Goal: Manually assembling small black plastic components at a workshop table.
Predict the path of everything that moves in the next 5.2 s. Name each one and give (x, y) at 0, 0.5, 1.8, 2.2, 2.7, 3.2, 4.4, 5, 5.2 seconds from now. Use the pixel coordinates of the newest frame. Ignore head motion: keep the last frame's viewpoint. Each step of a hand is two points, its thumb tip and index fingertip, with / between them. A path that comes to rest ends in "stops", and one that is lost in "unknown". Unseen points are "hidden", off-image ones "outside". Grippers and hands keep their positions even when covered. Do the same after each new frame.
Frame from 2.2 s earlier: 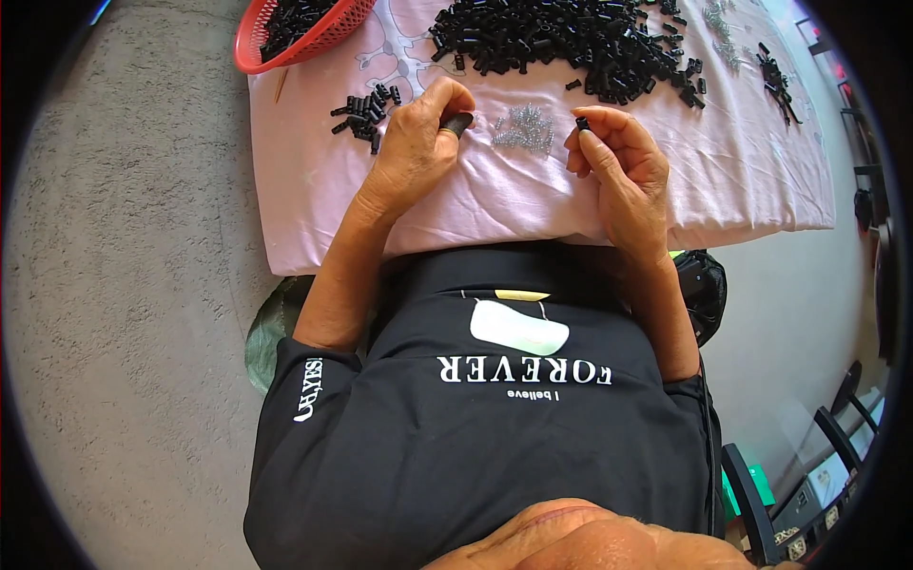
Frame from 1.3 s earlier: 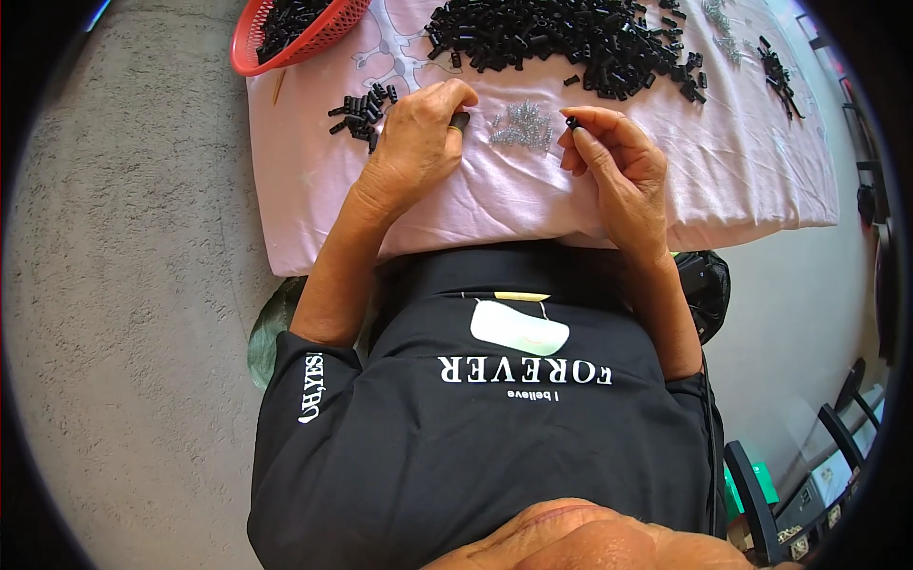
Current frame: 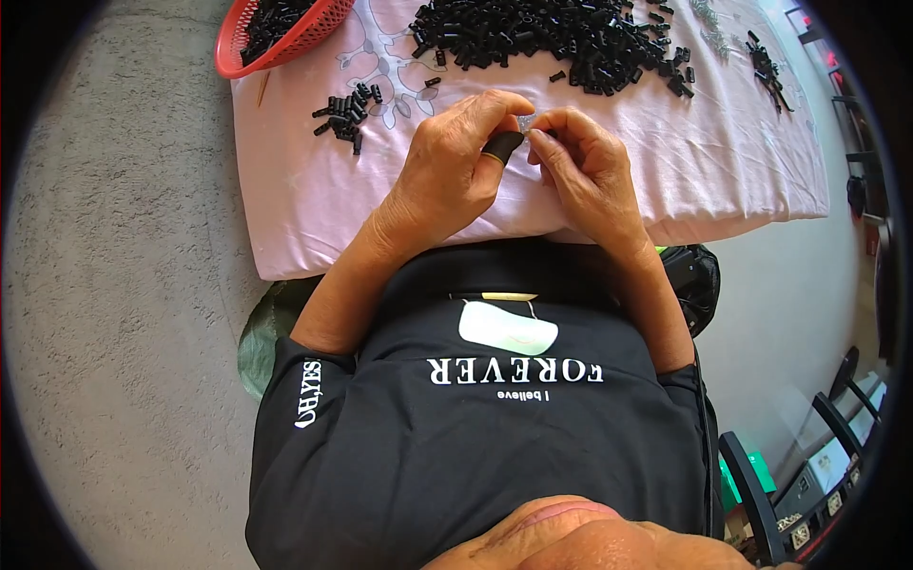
small black plastic shell: hidden hidden (543, 140) (533, 143) (557, 123) (558, 119) (562, 122) stops
small black plastic insert: (432, 83) (432, 83) (432, 83) (432, 83) hidden hidden (524, 111) (550, 126) (554, 126)
left hand: (501, 139)/(527, 110) (505, 135)/(529, 114) (490, 137)/(504, 112) (510, 140)/(520, 119) (491, 81)/(517, 64) (409, 89)/(430, 71) (497, 112)/(505, 101) (525, 134)/(536, 121) (523, 136)/(537, 122)
right hand: (529, 140)/(530, 134) (532, 138)/(532, 136) (525, 154)/(535, 138) (532, 154)/(524, 130) (558, 134)/(555, 122) (566, 130)/(558, 115) (574, 126)/(567, 116) stops

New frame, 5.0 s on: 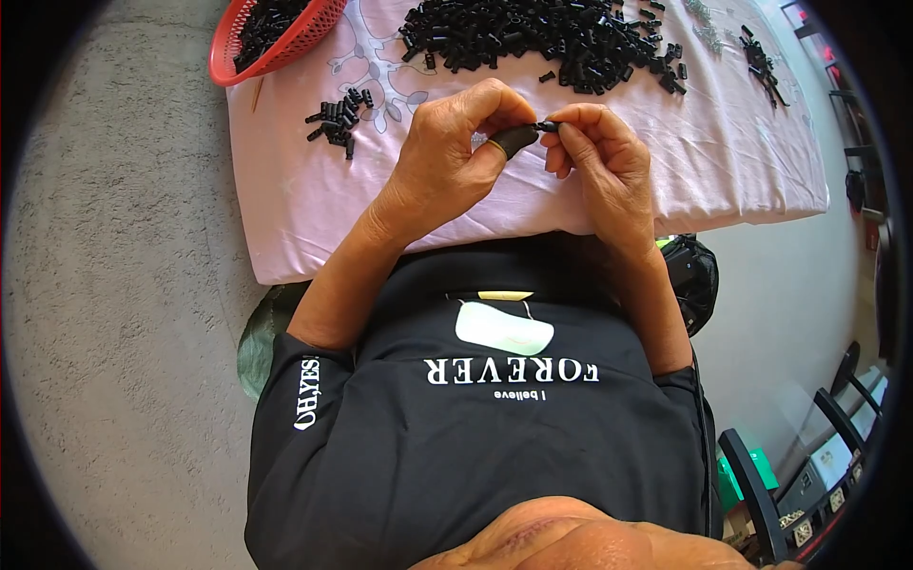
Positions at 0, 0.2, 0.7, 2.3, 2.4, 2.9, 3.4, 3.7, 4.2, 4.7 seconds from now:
small black plastic shell: (551, 127) (553, 127) (561, 135) (573, 149) (572, 154) (574, 141) (563, 146) (560, 144) (554, 151) (378, 103)
small black plastic insert: (538, 127) (542, 127) (552, 140) (568, 154) (568, 158) (569, 152) (560, 159) (557, 158) (550, 161) hidden
left hand: (515, 135)/(525, 122) (513, 137)/(526, 123) (517, 148)/(535, 138) (527, 165)/(547, 156) (528, 167)/(548, 158) (541, 159)/(560, 133) (546, 167)/(573, 126) (542, 167)/(567, 130) (539, 160)/(563, 134) (378, 119)/(383, 90)
right hand: (563, 128)/(550, 115) (565, 127)/(550, 117) (570, 123)/(552, 127) (579, 135)/(562, 139) (580, 138)/(564, 142) (582, 127)/(559, 135) (567, 138)/(561, 108) (564, 139)/(550, 109) (566, 143)/(551, 123) (571, 131)/(558, 93)

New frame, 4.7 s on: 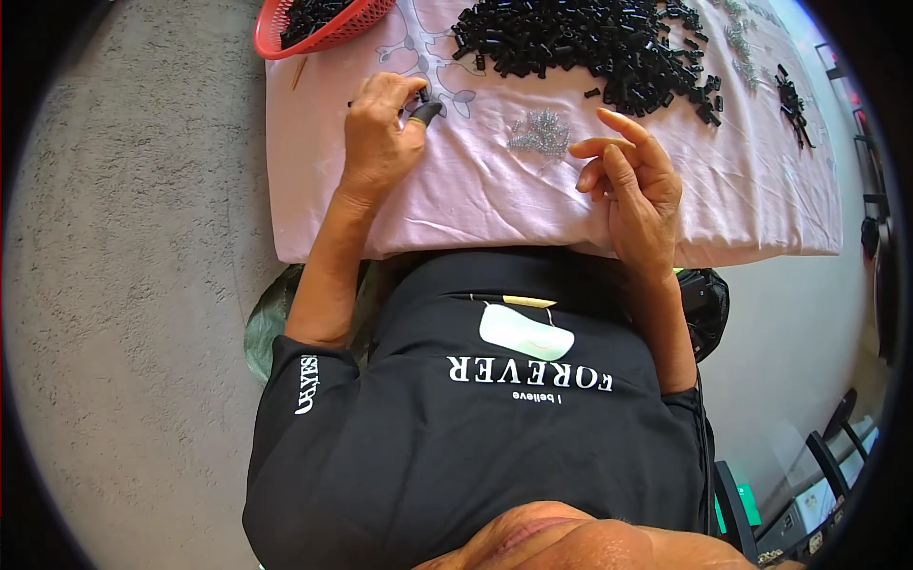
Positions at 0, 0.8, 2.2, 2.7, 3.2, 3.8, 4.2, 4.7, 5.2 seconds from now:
small black plastic shell: hidden hidden (617, 118) (619, 120) (609, 121) (578, 138) (574, 138) (569, 138) (575, 132)
left hand: (422, 111)/(431, 83) (460, 78)/(479, 60) (583, 91)/(590, 81) (482, 105)/(491, 94) (500, 126)/(514, 116) (525, 135)/(543, 127) (526, 133)/(544, 110) (507, 122)/(535, 107) (549, 140)/(560, 125)
right hand: (611, 147)/(602, 110) (629, 127)/(626, 102) (627, 125)/(618, 112) (627, 125)/(617, 109) (605, 130)/(605, 109) (565, 139)/(567, 132) (557, 145)/(563, 140) (562, 146)/(562, 137) (587, 134)/(577, 126)

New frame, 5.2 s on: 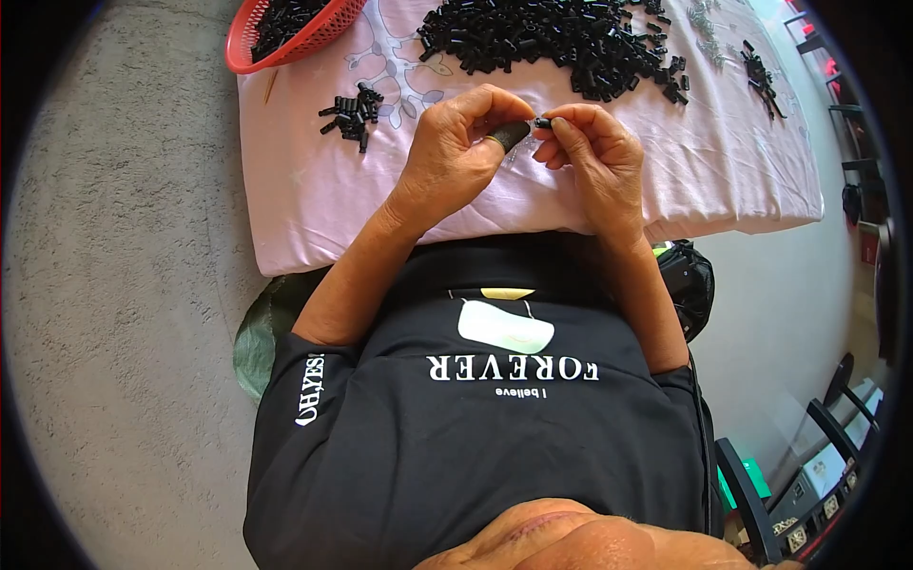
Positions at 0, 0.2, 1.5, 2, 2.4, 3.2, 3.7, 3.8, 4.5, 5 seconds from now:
small black plastic shell: (544, 123) (542, 124) (547, 121) (552, 120) (552, 123) (560, 133) stops
small black plastic insert: hidden hidden hidden (532, 113) (542, 124) (552, 137) (555, 131) (557, 132) (557, 128) (557, 135)
left hand: (518, 132)/(528, 116) (516, 135)/(524, 120) (446, 110)/(467, 95) (516, 126)/(531, 105) (515, 138)/(533, 121) (527, 154)/(545, 139) (535, 150)/(548, 137) (539, 150)/(549, 137) (536, 146)/(546, 127) (545, 151)/(552, 135)
right hand: (555, 123)/(545, 116) (554, 124)/(544, 116) (559, 124)/(549, 112) (563, 121)/(551, 113) (563, 122)/(552, 113) (572, 129)/(559, 118) (572, 128)/(561, 116) (574, 127)/(564, 116) (581, 126)/(569, 111) (575, 131)/(563, 117)

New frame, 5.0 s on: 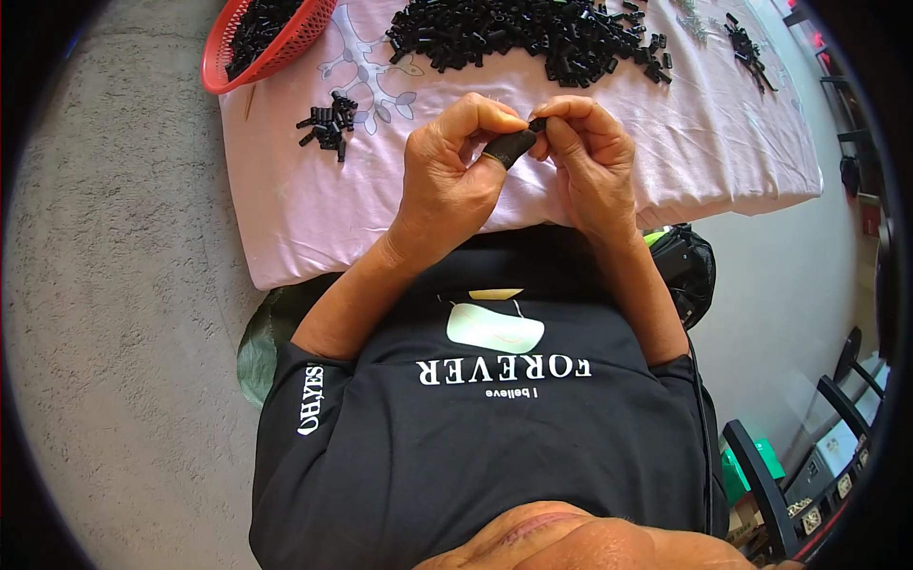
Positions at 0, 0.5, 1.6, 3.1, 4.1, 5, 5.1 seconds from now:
small black plastic insert: (531, 128) (535, 133) (534, 150) hidden hidden hidden hidden
left hand: (521, 146)/(526, 129) (524, 148)/(520, 120) (528, 160)/(538, 126) (377, 70)/(384, 49) (466, 122)/(477, 109) (500, 130)/(503, 117) (502, 130)/(504, 118)
right hand: (550, 122)/(537, 108) (551, 119)/(538, 104) (542, 132)/(539, 118) (562, 111)/(546, 87) (541, 115)/(536, 99) (532, 122)/(520, 112) (532, 123)/(520, 113)

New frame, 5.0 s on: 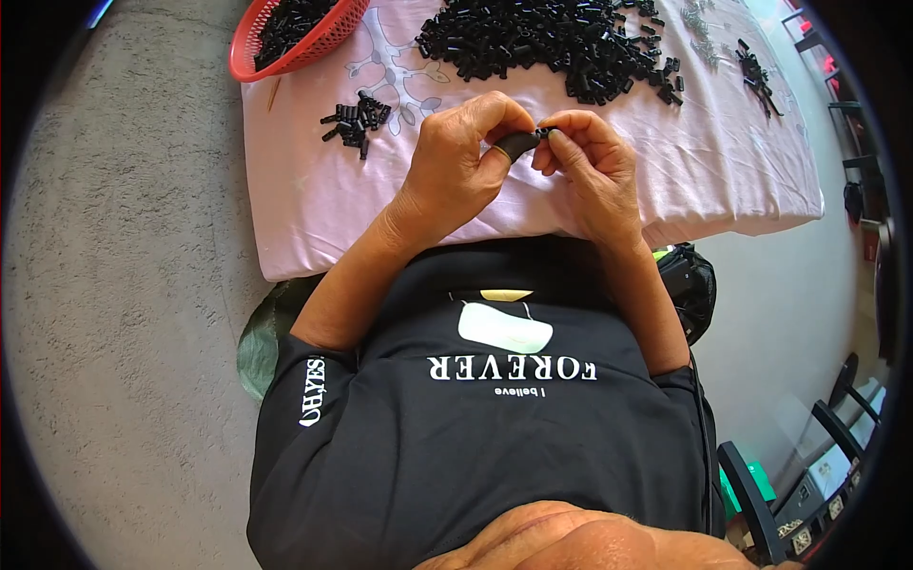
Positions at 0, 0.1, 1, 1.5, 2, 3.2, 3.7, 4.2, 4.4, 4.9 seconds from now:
small black plastic shell: (546, 131) (546, 133) (551, 131) (548, 132) (545, 133) (551, 131) (552, 141) (553, 143) (554, 145) (550, 157)
small black plastic insert: hidden hidden hidden hidden hidden (540, 136) (541, 145) (544, 151) (544, 156) (545, 168)
left hand: (521, 140)/(524, 128) (523, 140)/(525, 129) (449, 78)/(463, 62) (434, 96)/(452, 73) (454, 90)/(464, 75) (520, 148)/(529, 131) (513, 159)/(531, 145) (534, 163)/(534, 150) (530, 164)/(534, 140) (532, 175)/(562, 138)

